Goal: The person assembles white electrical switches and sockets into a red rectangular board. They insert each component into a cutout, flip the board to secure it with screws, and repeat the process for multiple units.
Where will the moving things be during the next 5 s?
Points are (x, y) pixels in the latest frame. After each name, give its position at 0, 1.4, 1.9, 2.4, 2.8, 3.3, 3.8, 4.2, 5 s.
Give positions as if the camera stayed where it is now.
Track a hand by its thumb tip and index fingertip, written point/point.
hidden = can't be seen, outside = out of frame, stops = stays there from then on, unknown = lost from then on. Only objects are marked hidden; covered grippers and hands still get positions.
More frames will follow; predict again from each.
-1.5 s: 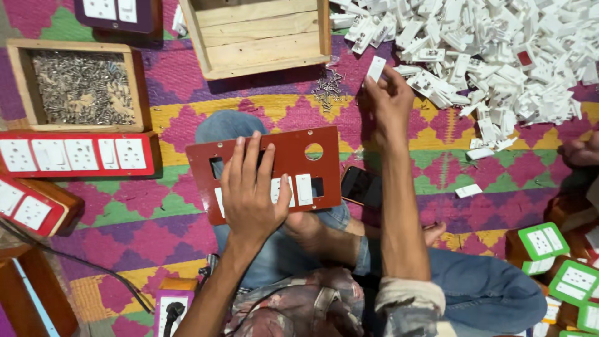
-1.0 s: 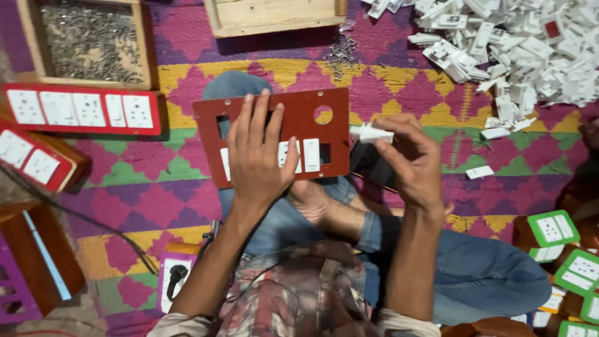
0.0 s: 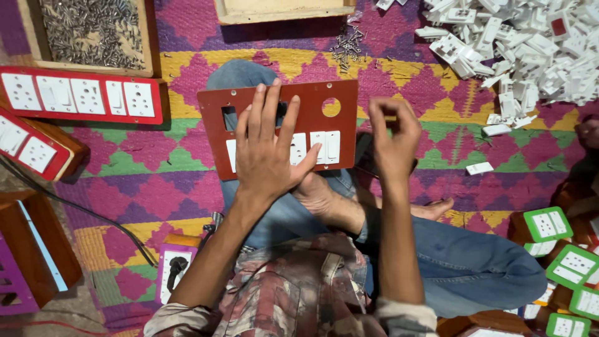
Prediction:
left hand: (317, 143)/(293, 97) (331, 161)/(292, 99) unknown
right hand: (367, 108)/(370, 102) (352, 146)/(346, 135) (342, 137)/(345, 132) (336, 123)/(342, 119) (355, 141)/(357, 136) (349, 139)/(344, 134) (337, 139)/(339, 133) (336, 137)/(340, 133) (372, 124)/(368, 117)

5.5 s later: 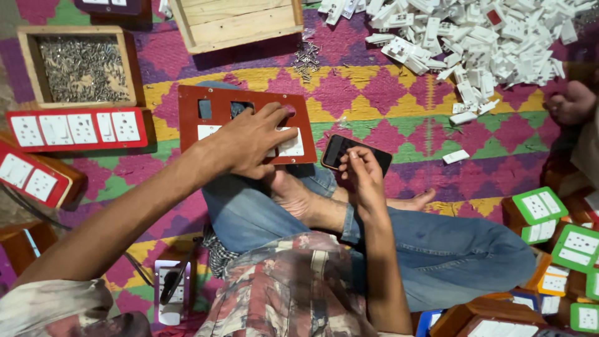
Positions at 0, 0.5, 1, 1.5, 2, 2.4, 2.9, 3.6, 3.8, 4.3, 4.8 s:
red rectangular switchboard panel: (246, 125) (234, 104) (261, 177) (266, 178) (265, 175) stops
white rocker switch: (296, 142) (260, 76) (260, 136) (268, 141) (267, 139) (266, 137) (270, 140) stops
left hand: (267, 172)/(294, 132) (252, 138)/(249, 71) (232, 150)/(264, 144) (242, 156)/(268, 145) (242, 153)/(267, 143) (242, 151)/(268, 143) (246, 153)/(269, 143) (246, 153)/(268, 145) (246, 153)/(268, 147) (246, 153)/(271, 147) (245, 152)/(277, 148)
right hand: (354, 154)/(349, 152) (346, 114)/(343, 114) (316, 76)/(319, 73) (320, 73)/(326, 68) (329, 77)/(330, 77) (301, 142)/(304, 136) (281, 146)/(283, 138) (282, 145)/(284, 138) (281, 145)/(285, 138) (272, 148)/(282, 137) (269, 162)/(282, 145)

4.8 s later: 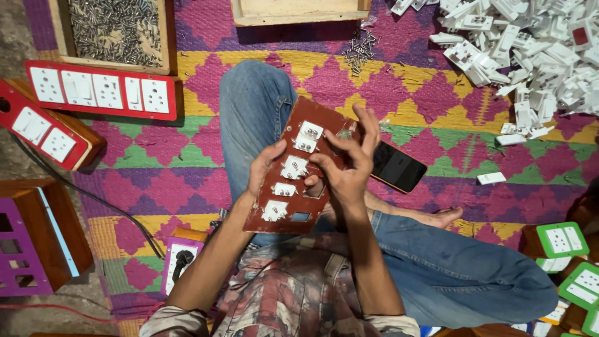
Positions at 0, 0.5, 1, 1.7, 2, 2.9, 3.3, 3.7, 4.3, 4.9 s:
red rectangular switchboard panel: (299, 167) (298, 166) (298, 167) (297, 167) (296, 167) (280, 180) (254, 144) (252, 156) (254, 147) (254, 147)
white rocker switch: (311, 131) (307, 129) (309, 130) (307, 130) (307, 130) (294, 140) (295, 123) (293, 136) (294, 125) (294, 125)
left hand: (280, 140)/(315, 140) (278, 140)/(312, 141) (279, 140)/(312, 140) (278, 140)/(310, 140) (278, 139)/(309, 139) (283, 179)/(288, 137) (309, 151)/(279, 114) (304, 173)/(282, 145) (411, 193)/(412, 178) (380, 218)/(386, 208)
right hand: (306, 156)/(324, 140) (307, 156)/(328, 139) (309, 154)/(325, 144) (310, 152)/(329, 139) (311, 151)/(330, 139) (326, 143)/(341, 137) (374, 100)/(379, 98) (380, 75)/(387, 79) (423, 180)/(420, 178) (380, 217)/(382, 210)

